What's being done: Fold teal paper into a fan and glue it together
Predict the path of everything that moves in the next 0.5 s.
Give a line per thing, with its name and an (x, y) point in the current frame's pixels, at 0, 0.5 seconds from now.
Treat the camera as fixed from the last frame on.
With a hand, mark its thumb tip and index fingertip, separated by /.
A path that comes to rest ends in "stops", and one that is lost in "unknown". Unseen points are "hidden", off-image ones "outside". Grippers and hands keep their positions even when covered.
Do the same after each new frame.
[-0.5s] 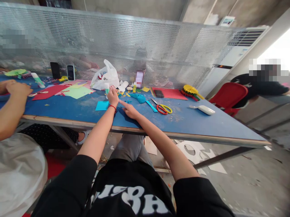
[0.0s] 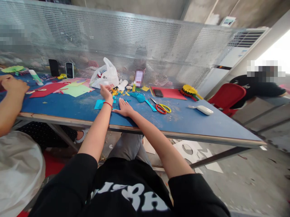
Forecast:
right hand: (112, 111)/(118, 100) (112, 97)/(115, 91)

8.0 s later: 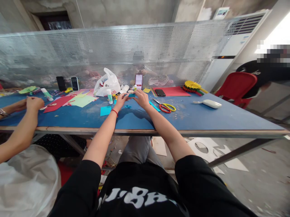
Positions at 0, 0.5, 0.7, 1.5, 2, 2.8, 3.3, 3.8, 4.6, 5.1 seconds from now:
teal pleated paper fan: (131, 95) (124, 91) (125, 93) (125, 96) (125, 96) (123, 96) (124, 97) (124, 94) (128, 96) (130, 97)
left hand: (130, 94)/(130, 95) (128, 94)/(125, 94) (130, 95)/(126, 94) (126, 91)/(124, 93) (126, 91)/(124, 94) (124, 90)/(121, 94) (125, 91)/(122, 93) (125, 91)/(123, 92) (128, 94)/(126, 96) (131, 95)/(129, 100)
right hand: (132, 96)/(131, 94) (129, 96)/(131, 91) (131, 93)/(132, 92) (130, 97)/(133, 97) (129, 97)/(133, 97) (137, 119)/(135, 116) (132, 99)/(132, 93) unknown

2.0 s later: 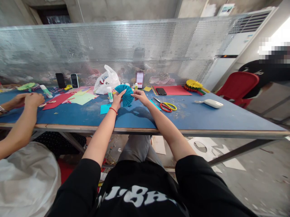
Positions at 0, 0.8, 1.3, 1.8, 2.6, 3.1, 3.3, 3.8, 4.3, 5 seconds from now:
teal pleated paper fan: (126, 94) (123, 94) (124, 95) (124, 92) (129, 94) (131, 95) (131, 97) (130, 95) (130, 96) (131, 93)
left hand: (126, 89)/(125, 92) (124, 88)/(122, 92) (125, 89)/(123, 91) (125, 89)/(124, 90) (129, 92)/(127, 94) (132, 93)/(130, 98) (133, 94)/(128, 100) (128, 90)/(126, 95) (135, 98)/(133, 97) (135, 97)/(133, 94)
right hand: (130, 95)/(134, 95) (137, 118)/(136, 115) (132, 97)/(133, 91) unknown

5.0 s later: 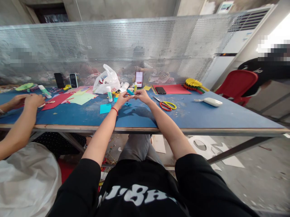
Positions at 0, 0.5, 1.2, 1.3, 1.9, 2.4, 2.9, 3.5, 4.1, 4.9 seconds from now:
teal pleated paper fan: (130, 92) (137, 90) (142, 86) (143, 85) (146, 82) (155, 84) (157, 86) (156, 87) (154, 84) (134, 95)
left hand: (134, 96)/(132, 93) (133, 94)/(132, 94) (132, 94)/(131, 95) (132, 94)/(131, 95) (131, 92)/(130, 95) (131, 92)/(130, 95) (132, 92)/(131, 95) (131, 92)/(131, 95) (132, 92)/(131, 96) (134, 95)/(132, 94)
right hand: (131, 97)/(134, 97) (134, 94)/(139, 95) (140, 89)/(144, 92) (140, 88)/(144, 91) (142, 84)/(144, 86) (153, 80)/(148, 83) (151, 82)/(150, 85) (150, 83)/(148, 84) (147, 82)/(147, 85) (130, 99)/(134, 97)

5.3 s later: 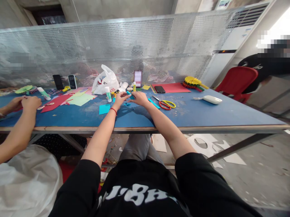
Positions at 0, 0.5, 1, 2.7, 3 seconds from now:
left hand: (132, 95)/(129, 95) (128, 92)/(126, 93) (126, 91)/(123, 91) unknown
right hand: (128, 100)/(131, 97) (128, 96)/(133, 97) (131, 93)/(134, 95) (134, 90)/(134, 86) (135, 86)/(135, 88)

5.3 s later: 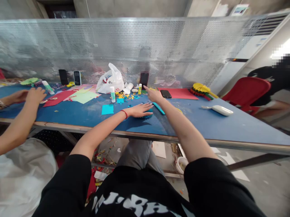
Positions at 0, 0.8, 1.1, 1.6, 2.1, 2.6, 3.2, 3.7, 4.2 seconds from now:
red and yellow scissors: (179, 111) (179, 111) (179, 111) (179, 111) (179, 111) (179, 111) (168, 97) (170, 99) (170, 100)
right hand: (147, 91)/(146, 86) (150, 82)/(146, 74) (152, 82)/(148, 73) (151, 84)/(147, 75) (149, 84)/(147, 74) (152, 85)/(153, 77) (169, 111)/(170, 108) (175, 102)/(173, 101) (139, 106)/(137, 106)

